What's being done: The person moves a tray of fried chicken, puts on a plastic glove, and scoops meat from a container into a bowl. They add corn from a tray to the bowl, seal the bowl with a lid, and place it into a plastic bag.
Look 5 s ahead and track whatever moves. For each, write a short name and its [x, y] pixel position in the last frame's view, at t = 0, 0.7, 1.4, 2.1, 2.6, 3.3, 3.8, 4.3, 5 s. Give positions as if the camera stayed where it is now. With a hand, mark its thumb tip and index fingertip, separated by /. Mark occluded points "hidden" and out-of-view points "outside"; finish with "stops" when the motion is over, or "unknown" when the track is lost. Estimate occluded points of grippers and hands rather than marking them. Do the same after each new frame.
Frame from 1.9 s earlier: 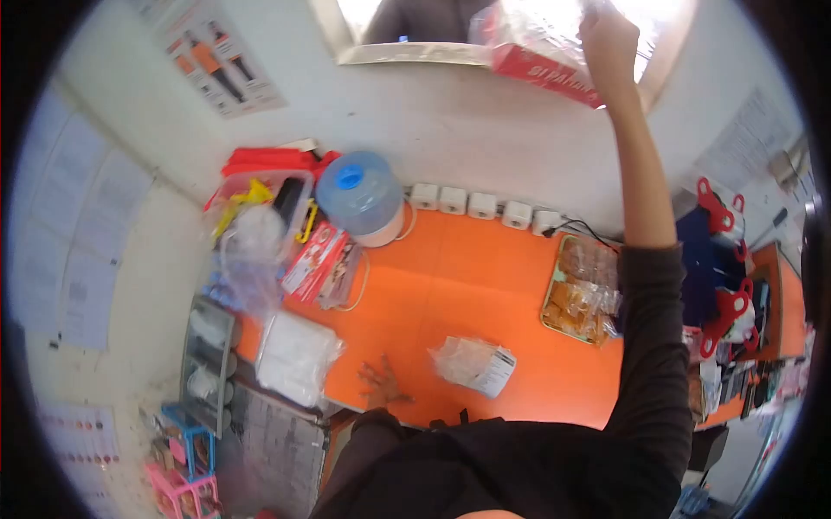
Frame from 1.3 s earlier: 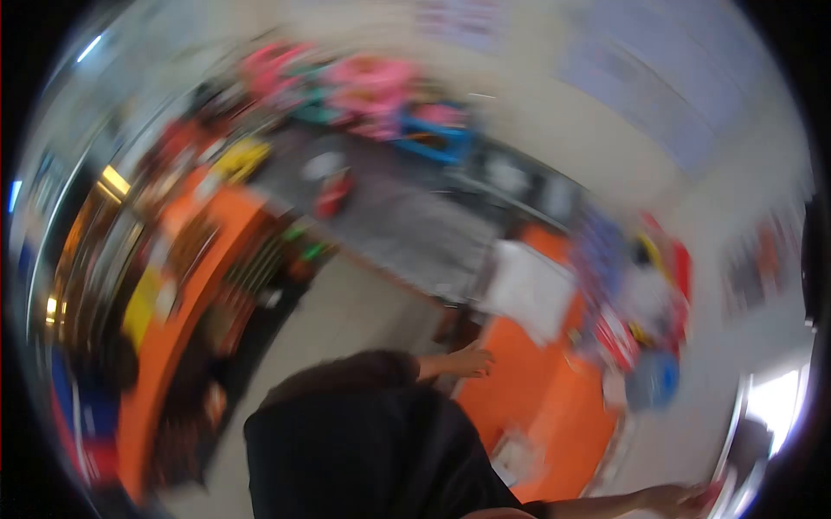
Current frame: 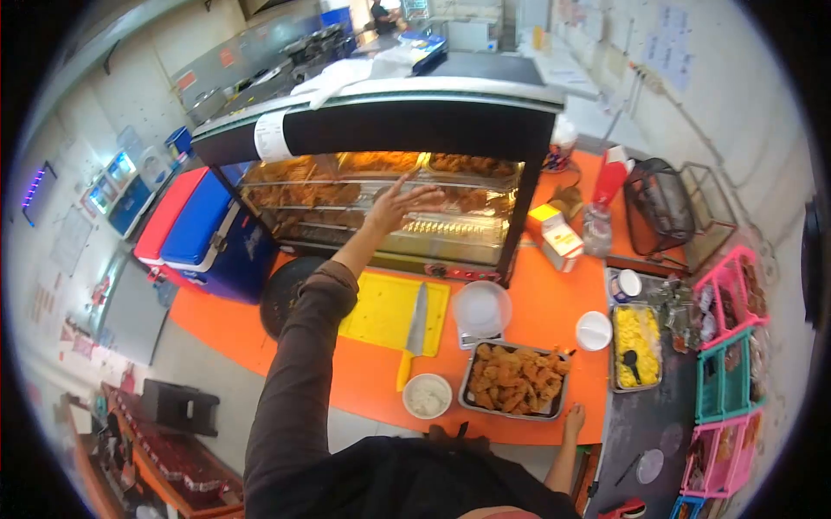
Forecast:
metal tray of fried chicken: [515, 380] [515, 380] [516, 380] [490, 336] [457, 271] [442, 241] [429, 251] [423, 238] [414, 213]
sliding glass warmer door: [383, 208] [351, 201] [309, 201] stops
left hand: [417, 224]/[446, 206] [315, 224]/[325, 202] [462, 366]/[462, 364] [429, 309]/[438, 306] [414, 233]/[419, 231] [387, 276]/[393, 273] [391, 288]/[395, 288] [389, 266]/[391, 268] [389, 231]/[388, 231]
right hand: [572, 403]/[570, 404] [582, 416]/[572, 416] [567, 385]/[565, 384] [549, 362]/[557, 354] [497, 312]/[510, 310] [456, 284]/[471, 286] [434, 296]/[457, 302] [428, 269]/[448, 273] [420, 223]/[430, 227]

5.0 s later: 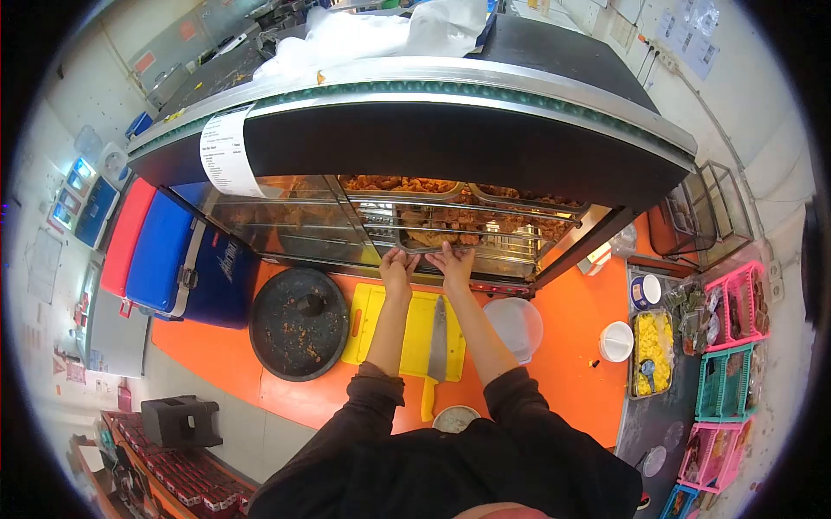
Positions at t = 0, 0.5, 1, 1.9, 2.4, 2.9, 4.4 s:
metal tray of fried chicken: [439, 231] [397, 225] [408, 217] stops
left hand: [403, 251]/[400, 247] [323, 301]/[319, 293] [254, 293]/[252, 288] [462, 344]/[463, 323] [544, 400]/[544, 389] [615, 402]/[619, 395] [259, 317]/[266, 320]
right hand: [445, 242]/[455, 243] [400, 235]/[412, 239] [447, 316]/[441, 333] [578, 481]/[574, 479] [691, 473]/[688, 480] [698, 430]/[701, 416] [466, 234]/[480, 223]

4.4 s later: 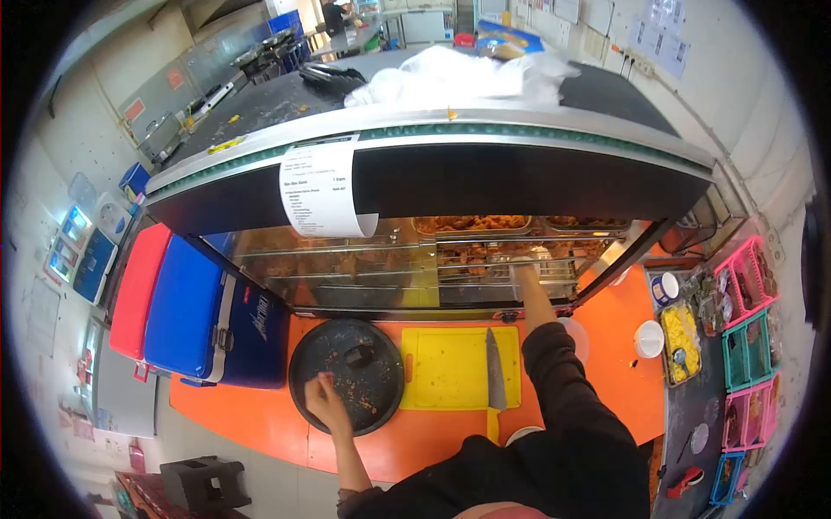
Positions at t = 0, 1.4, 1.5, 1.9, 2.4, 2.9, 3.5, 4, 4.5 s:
sliding glass warmer door: [331, 266] [344, 267] [368, 268] [494, 266] [512, 266] stops
second sliding glass warmer door: [321, 263] [333, 262] [357, 264] [472, 262] [512, 273] [491, 268] stops
left hand: [324, 376]/[331, 378] [272, 285]/[255, 272] [289, 286]/[271, 272] [381, 291]/[351, 272] [401, 290]/[397, 268] [325, 214]/[333, 207] [287, 213]/[295, 211] [302, 215]/[311, 210] [296, 226]/[305, 222]
right hand: [511, 265]/[521, 253] [525, 311]/[526, 303] [539, 341]/[538, 334] [611, 416]/[611, 409] [620, 417]/[615, 411] [489, 410]/[484, 399] [355, 246]/[359, 231] [370, 237]/[372, 232] [366, 232]/[368, 226]

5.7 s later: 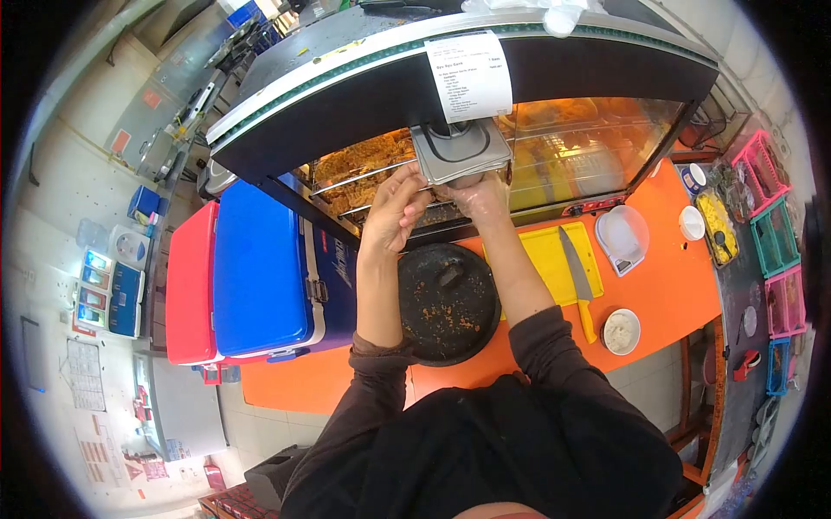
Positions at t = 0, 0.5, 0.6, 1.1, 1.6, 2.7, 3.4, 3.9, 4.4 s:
second sliding glass warmer door: [574, 151] [574, 151] [574, 151] [574, 151] [574, 151] [580, 152] [440, 168] [426, 169] [419, 174]
steel container of dark meat: [462, 166] [459, 186] [461, 197] [538, 268] [557, 280] [546, 284] stops
rectangular steel lid: [461, 145] [459, 168] [464, 183] [542, 322] [547, 305] [584, 274] stops
black serving spoon: hidden hidden hidden [531, 222] [548, 253] stops
left hand: [421, 177]/[430, 169] [426, 220]/[433, 213] [434, 242]/[440, 235] [507, 337]/[513, 324] [532, 318]/[535, 304] [528, 212]/[543, 194] [418, 231]/[405, 218] [434, 251]/[415, 233] [613, 224]/[594, 217]
right hand: [437, 183]/[470, 155] [444, 215]/[470, 189] [448, 226]/[471, 194] [537, 314]/[531, 302] [559, 299]/[558, 292] [588, 274]/[592, 273] [667, 334]/[669, 330] [690, 328]/[689, 329] [647, 247]/[646, 241]

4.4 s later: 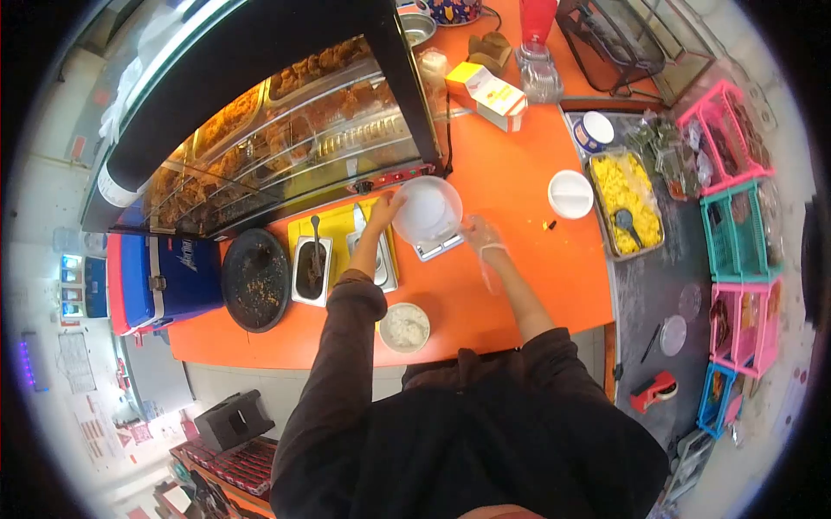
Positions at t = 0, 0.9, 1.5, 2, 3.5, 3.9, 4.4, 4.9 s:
white digital scale: [436, 237] [456, 252] stops
translucent plastic bowl: [427, 210] [451, 214] stops
stack of white divided bowl inserts: [570, 193] [570, 193] [569, 193] [534, 264] [555, 292] [563, 300] stops
white divided bowl insert: hidden hidden hidden hidden [462, 307] [484, 316] [492, 327] [479, 310]
left hand: [404, 201]/[389, 192] [433, 238]/[426, 227] [472, 293]/[460, 261] [546, 291]/[550, 279] [444, 313]/[447, 307] [474, 329]/[477, 318] [484, 340]/[487, 324] [485, 333]/[484, 318]
right hand: [460, 229]/[469, 219] [503, 217]/[501, 214] [574, 209]/[570, 216] [561, 257]/[561, 268] [564, 295]/[573, 285] [471, 354]/[482, 296] [479, 368]/[490, 302] [490, 339]/[497, 291]

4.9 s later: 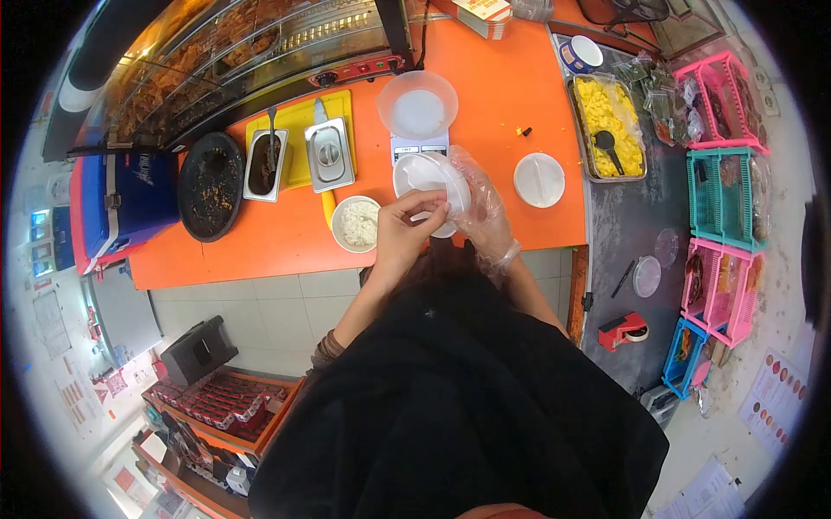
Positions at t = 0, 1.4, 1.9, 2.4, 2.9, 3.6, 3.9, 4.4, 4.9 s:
stack of white divided bowl inserts: [539, 179] [544, 178] [537, 196] [543, 212] [642, 268] [622, 347] [623, 349] [619, 347] [607, 233]
white divided bowl insert: [439, 188] [585, 208] stops
white divided bowl insert: hidden hidden hidden hidden [559, 171] [587, 208] [594, 213] [576, 204] [584, 203]
left hand: [445, 211]/[445, 196] [533, 194]/[534, 190] [509, 208]/[517, 200] [508, 228]/[517, 218] [551, 200]/[551, 190] [593, 234]/[600, 226] [613, 220]/[608, 208] [577, 208]/[576, 202] [586, 274]/[593, 260]
right hand: [451, 216]/[461, 162] [578, 221]/[589, 222] [509, 217]/[552, 162] [511, 236]/[556, 170] [657, 298]/[646, 262] [620, 372]/[620, 349] [621, 374]/[620, 349] [618, 373]/[617, 348] [630, 243]/[612, 217]

